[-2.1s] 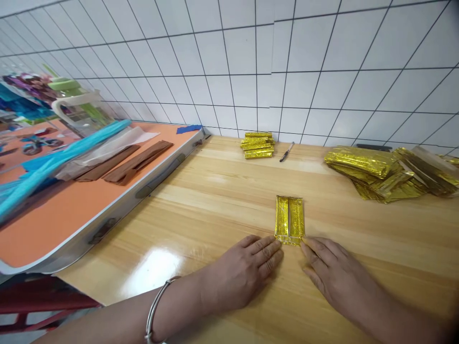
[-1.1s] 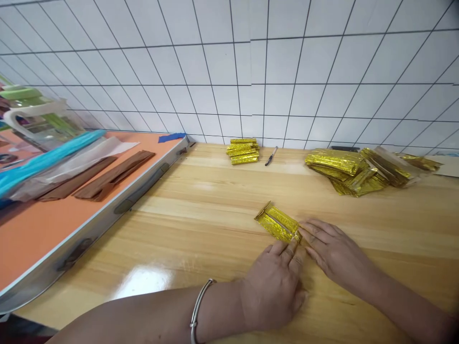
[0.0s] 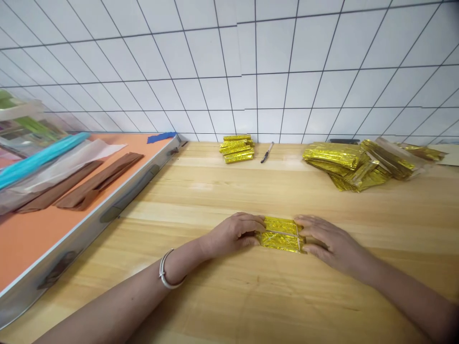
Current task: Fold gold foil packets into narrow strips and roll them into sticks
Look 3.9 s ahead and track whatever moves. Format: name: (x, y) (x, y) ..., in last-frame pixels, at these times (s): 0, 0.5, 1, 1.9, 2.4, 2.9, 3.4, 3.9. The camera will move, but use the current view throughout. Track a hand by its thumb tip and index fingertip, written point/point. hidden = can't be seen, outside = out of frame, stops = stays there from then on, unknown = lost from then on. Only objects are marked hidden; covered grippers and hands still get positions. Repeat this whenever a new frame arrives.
gold foil packet: (280, 234) (277, 217) stops
left hand: (261, 242)/(268, 232) (260, 228)/(263, 211) (260, 229)/(261, 220) (258, 231)/(262, 220) (258, 229)/(260, 220) (257, 231)/(261, 226) (257, 229)/(254, 234) (259, 231)/(258, 233)
right hand: (306, 245)/(296, 232) (303, 226)/(291, 209) (305, 227)/(292, 213) (306, 230)/(293, 214) (305, 229)/(293, 212) (305, 229)/(295, 214) (307, 233)/(296, 224) (309, 230)/(296, 228)

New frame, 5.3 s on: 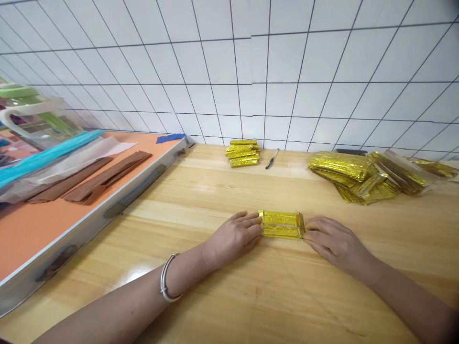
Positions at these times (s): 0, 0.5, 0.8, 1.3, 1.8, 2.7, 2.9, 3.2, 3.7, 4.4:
right hand: (313, 240)/(305, 239) (307, 234)/(305, 237) stops

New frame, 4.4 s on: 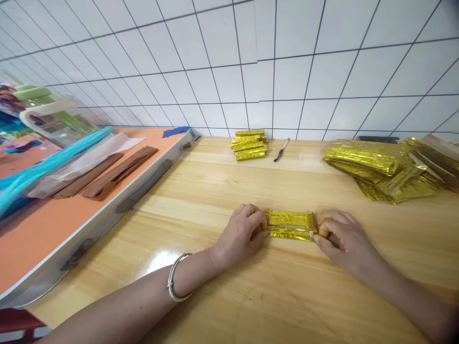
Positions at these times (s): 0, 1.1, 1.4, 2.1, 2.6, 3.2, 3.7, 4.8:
left hand: (265, 231)/(263, 231) (277, 253)/(289, 241) (273, 250)/(284, 240) (265, 244)/(282, 241) (262, 236)/(278, 234) (262, 232)/(270, 229) (263, 236)/(267, 236) (265, 240)/(272, 238)
right hand: (318, 237)/(325, 241) (319, 248)/(297, 240) (326, 251)/(308, 239) (338, 244)/(320, 236) (328, 246)/(318, 242) (334, 247)/(317, 239) (325, 248)/(318, 240) (328, 247)/(319, 241)

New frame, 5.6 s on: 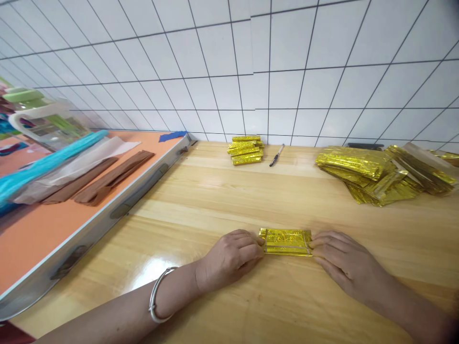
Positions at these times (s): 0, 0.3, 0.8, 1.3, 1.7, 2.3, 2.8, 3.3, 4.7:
left hand: (261, 256)/(267, 257) (261, 258)/(263, 261) (255, 239)/(259, 238) (256, 237)/(262, 239) (259, 236)/(257, 237) (259, 243)/(257, 245) (257, 250)/(260, 252) (254, 252)/(261, 253) (259, 249)/(266, 241)
right hand: (320, 257)/(311, 256) (321, 261)/(312, 262) (315, 244)/(316, 253) (312, 238)/(312, 244) (310, 238)/(311, 239) (313, 244)/(311, 241) (316, 251)/(313, 243) (320, 253)/(321, 255) (321, 252)/(314, 251)

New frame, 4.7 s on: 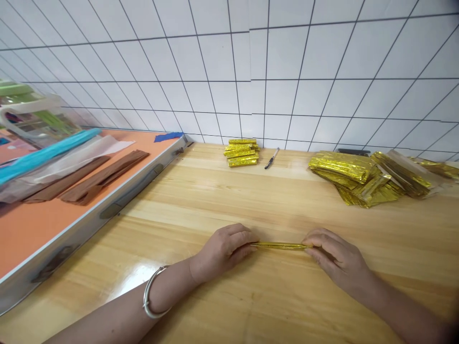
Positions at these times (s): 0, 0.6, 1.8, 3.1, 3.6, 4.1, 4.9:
left hand: (253, 248)/(260, 240) (258, 252)/(261, 243) (250, 237)/(252, 241) (254, 248)/(261, 243) (260, 280)/(268, 245) (288, 288)/(285, 251) (287, 304)/(283, 255)
right hand: (311, 250)/(305, 249) (309, 250)/(305, 248) (305, 262)/(301, 256) (313, 258)/(300, 255) (308, 277)/(301, 254) (306, 281)/(303, 254) (292, 296)/(284, 256)

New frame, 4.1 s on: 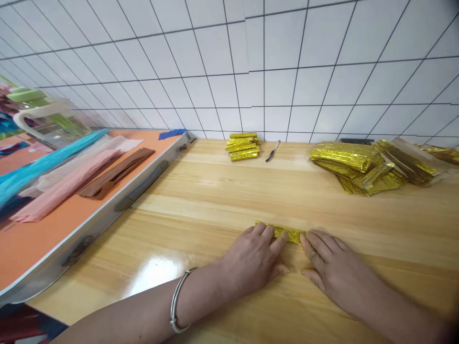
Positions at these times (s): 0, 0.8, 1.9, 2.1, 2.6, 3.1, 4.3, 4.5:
gold foil packet: (281, 233) (276, 231) (281, 234) (281, 235) (283, 235) (285, 207) (284, 210) (284, 211)
left hand: (288, 269)/(286, 237) (287, 283)/(284, 240) (269, 270)/(268, 233) (266, 241)/(267, 234) (264, 234)/(262, 227) (271, 209)/(267, 211) (266, 234)/(270, 214) (266, 234)/(271, 214)
right hand: (306, 264)/(303, 240) (292, 278)/(284, 242) (300, 257)/(294, 233) (302, 246)/(296, 234) (298, 241)/(296, 233) (303, 214)/(304, 220) (323, 235)/(304, 220) (326, 233)/(306, 220)

